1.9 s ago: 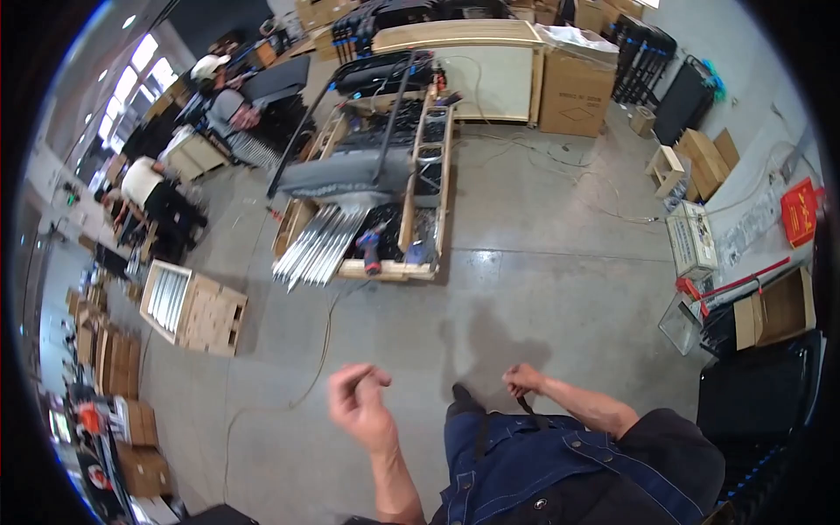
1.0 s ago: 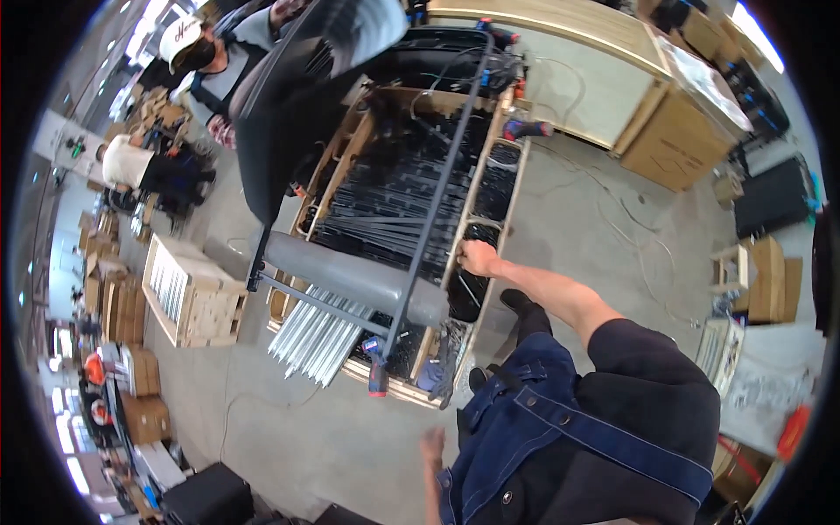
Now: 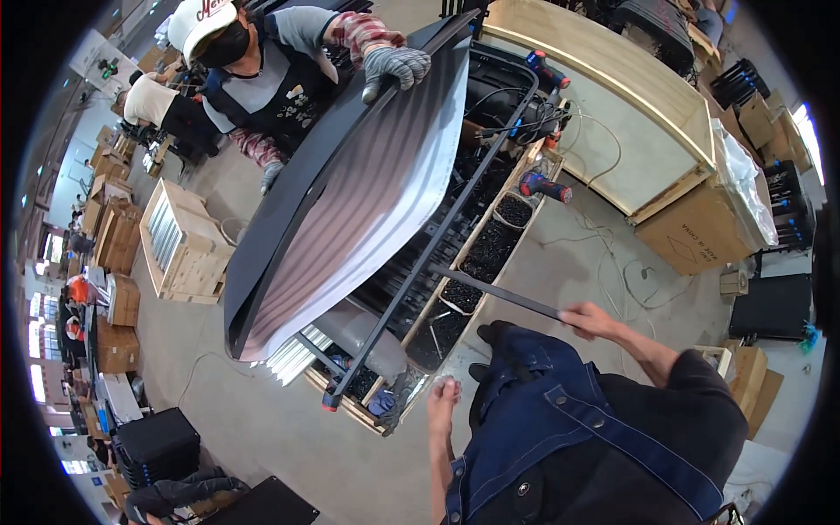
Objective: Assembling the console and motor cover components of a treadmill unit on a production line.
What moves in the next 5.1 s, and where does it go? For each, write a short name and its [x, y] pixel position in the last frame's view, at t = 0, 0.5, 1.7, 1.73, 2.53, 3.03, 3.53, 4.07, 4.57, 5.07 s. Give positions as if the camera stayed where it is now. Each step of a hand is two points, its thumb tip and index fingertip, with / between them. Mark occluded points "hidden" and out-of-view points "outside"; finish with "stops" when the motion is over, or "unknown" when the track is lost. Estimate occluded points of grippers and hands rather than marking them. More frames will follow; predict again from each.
dark gray treadmill deck with belt: [352, 194] [386, 175] [380, 170] [377, 171] [382, 186] [376, 194] [378, 207] [380, 211] [386, 199] [376, 211]
black metal support bar: [499, 293] [427, 196] [411, 243] [412, 242] hidden hidden hidden hidden hidden hidden
left hand: [449, 380]/[451, 378] [284, 214]/[300, 202] [353, 238]/[357, 237] [356, 239]/[362, 238] [377, 259]/[384, 259] [368, 313]/[378, 312] [384, 316]/[403, 319] [356, 349]/[367, 334] [348, 349]/[358, 337] [440, 284]/[438, 290]
right hand: [561, 314]/[567, 326] [482, 227]/[468, 215] [398, 231]/[386, 224] [399, 231]/[388, 227] [511, 136]/[513, 134] [497, 93]/[504, 104] [509, 104]/[520, 106] [515, 106]/[525, 115] [512, 111]/[507, 105] [561, 75]/[554, 80]

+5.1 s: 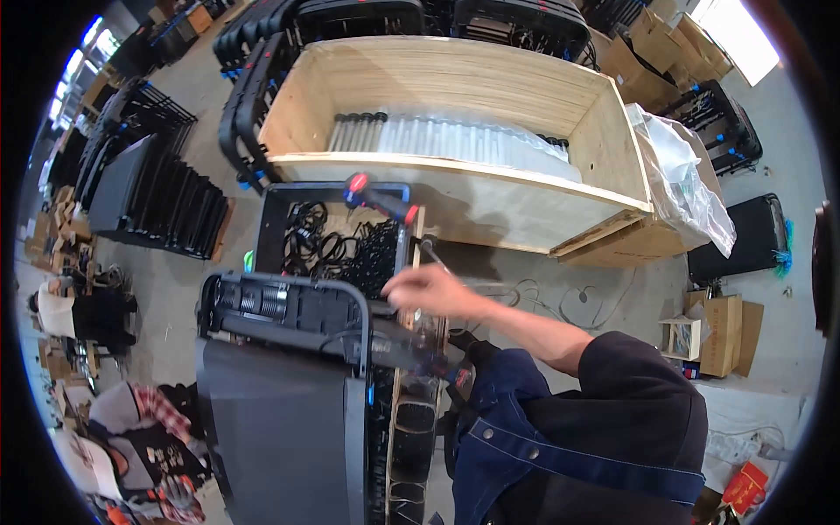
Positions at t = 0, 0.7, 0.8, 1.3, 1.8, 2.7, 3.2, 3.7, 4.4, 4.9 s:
black pneumatic screwdriver: [428, 249] [447, 239] [444, 232] [489, 205] [544, 353] outside outside outside outside outside
left hand: [384, 504]/[385, 493] [478, 487]/[479, 486] [472, 482]/[480, 480] [426, 500]/[431, 499] [411, 494]/[412, 497] outside/[409, 518] [396, 523]/[391, 520] [356, 512]/[356, 506] outside outside
right hand: [396, 294]/[389, 294] [449, 253]/[452, 237] [443, 244]/[444, 233] [483, 200]/[483, 191] [542, 331]/[527, 321] [365, 517]/[342, 503] [354, 500]/[337, 481] outside outside outside

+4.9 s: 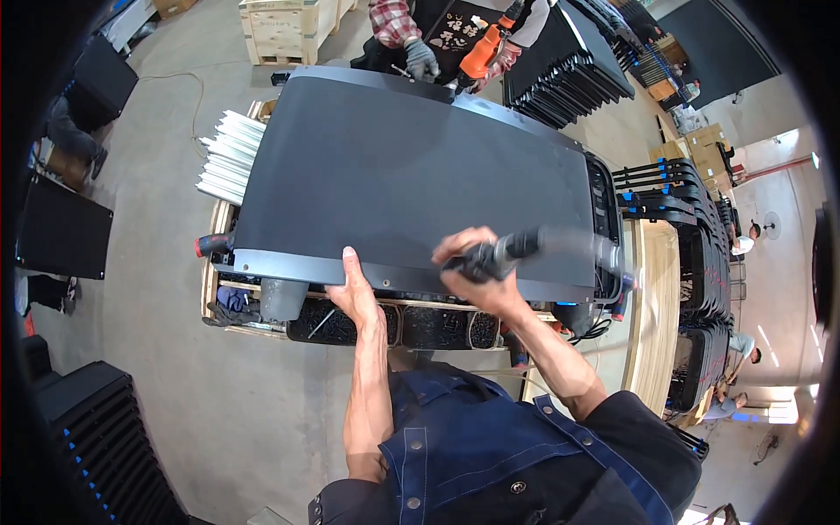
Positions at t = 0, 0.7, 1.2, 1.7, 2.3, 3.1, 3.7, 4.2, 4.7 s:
black pneumatic screwdriver: [488, 259] [475, 263] [499, 273] stops
silver L-shaped socket wrench: [349, 317] [349, 317] [349, 317] [349, 317] [383, 413] [456, 405] [430, 354] [403, 380] [410, 355]
left hand: [349, 253]/[343, 250] [350, 252]/[345, 246] [358, 269]/[351, 264] [325, 321]/[323, 310] [380, 376]/[383, 380] [453, 369]/[439, 360] [434, 359]/[432, 350] [436, 347]/[430, 341] [426, 310]/[423, 317]
right hand: [447, 278]/[452, 257] [445, 284]/[439, 257] [455, 286]/[474, 235] [385, 341]/[382, 332] [385, 334]/[385, 334] [467, 361]/[457, 358] [456, 350]/[450, 349] [447, 338]/[445, 338] [475, 293]/[490, 265]

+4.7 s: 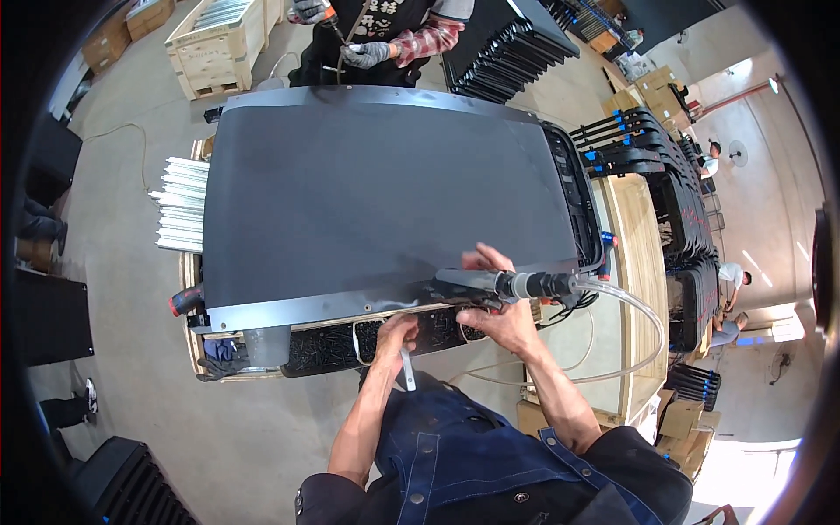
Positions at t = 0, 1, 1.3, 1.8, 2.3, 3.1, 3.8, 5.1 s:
black pneumatic screwdriver: [486, 285] [479, 269] [479, 269] [473, 272] [530, 255] [613, 306] [580, 289] [580, 289]
orange pneumatic screwdriver: hidden hidden hidden hidden hidden [558, 295] [558, 295] [592, 324]
silver L-shaped socket wrench: [407, 365] [417, 328] [420, 330] [398, 315] [384, 331] hidden hidden [346, 338]
left hand: [412, 317]/[411, 325] [415, 285]/[413, 282] [417, 288]/[411, 281] [399, 313]/[400, 315] [377, 312]/[380, 308] [380, 318]/[388, 323] [428, 381]/[426, 385] [414, 337]/[413, 330]
right hand: [460, 300]/[469, 265] [442, 291]/[455, 260] [444, 292]/[455, 260] [438, 278]/[449, 244] [502, 258]/[520, 228] [601, 309]/[608, 306] [587, 323]/[582, 324] [593, 326]/[589, 323]

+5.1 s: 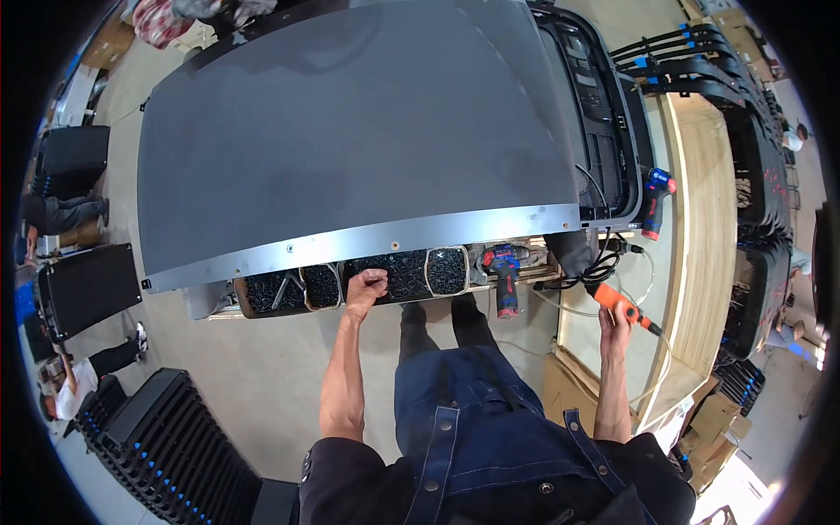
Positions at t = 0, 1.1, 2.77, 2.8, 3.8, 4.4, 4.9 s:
orange pneumatic screwdriver: [617, 303] [611, 388] [663, 244] [659, 241] [649, 218] [671, 284] [606, 299]
left hand: [383, 281]/[385, 272] [407, 302]/[415, 297] [551, 218]/[559, 238] [551, 219]/[558, 239] [527, 278]/[533, 274] [497, 293]/[504, 282] [449, 286]/[455, 278]
right hand: [621, 303]/[619, 297] [617, 371]/[630, 335] [627, 236]/[657, 207] [623, 231]/[649, 203] [601, 225]/[614, 197] [663, 285]/[673, 233] [585, 287]/[604, 239]

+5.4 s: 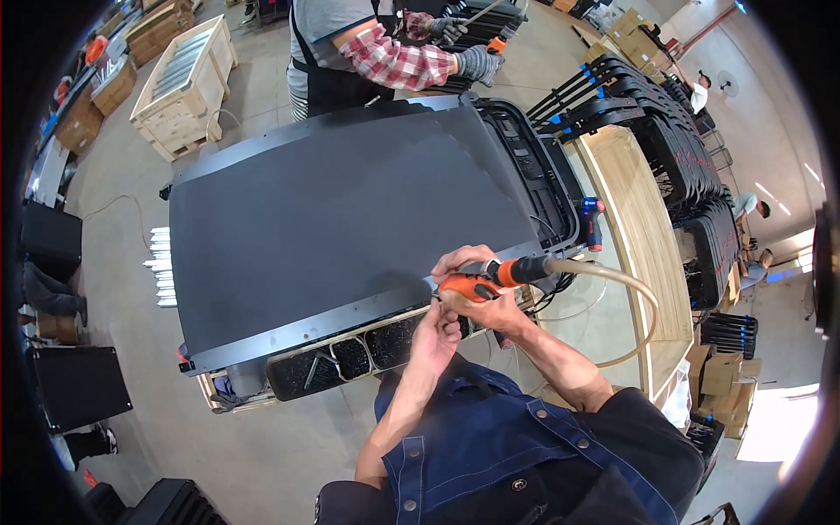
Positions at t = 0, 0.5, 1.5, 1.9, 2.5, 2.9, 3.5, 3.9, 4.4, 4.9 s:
orange pneumatic screwdriver: [475, 283] [467, 276] [499, 286] [480, 294] [372, 329] [284, 348] [292, 338] [291, 337] [316, 327] [267, 335]
left hand: [436, 300]/[447, 305] [422, 343]/[430, 336] [405, 359]/[410, 349] [391, 359]/[394, 347] [320, 337]/[336, 334] [324, 347]/[335, 347] [319, 380]/[330, 370] [318, 382]/[325, 370] [302, 391]/[307, 376] [263, 386]/[268, 377]
right hand: [445, 292]/[452, 262] [434, 290]/[439, 259] [483, 291]/[480, 262] [472, 292]/[470, 263] [339, 337]/[355, 296] [270, 361]/[254, 340] [278, 357]/[263, 334] [279, 363]/[262, 343] [304, 339]/[289, 292] [249, 344]/[249, 305]

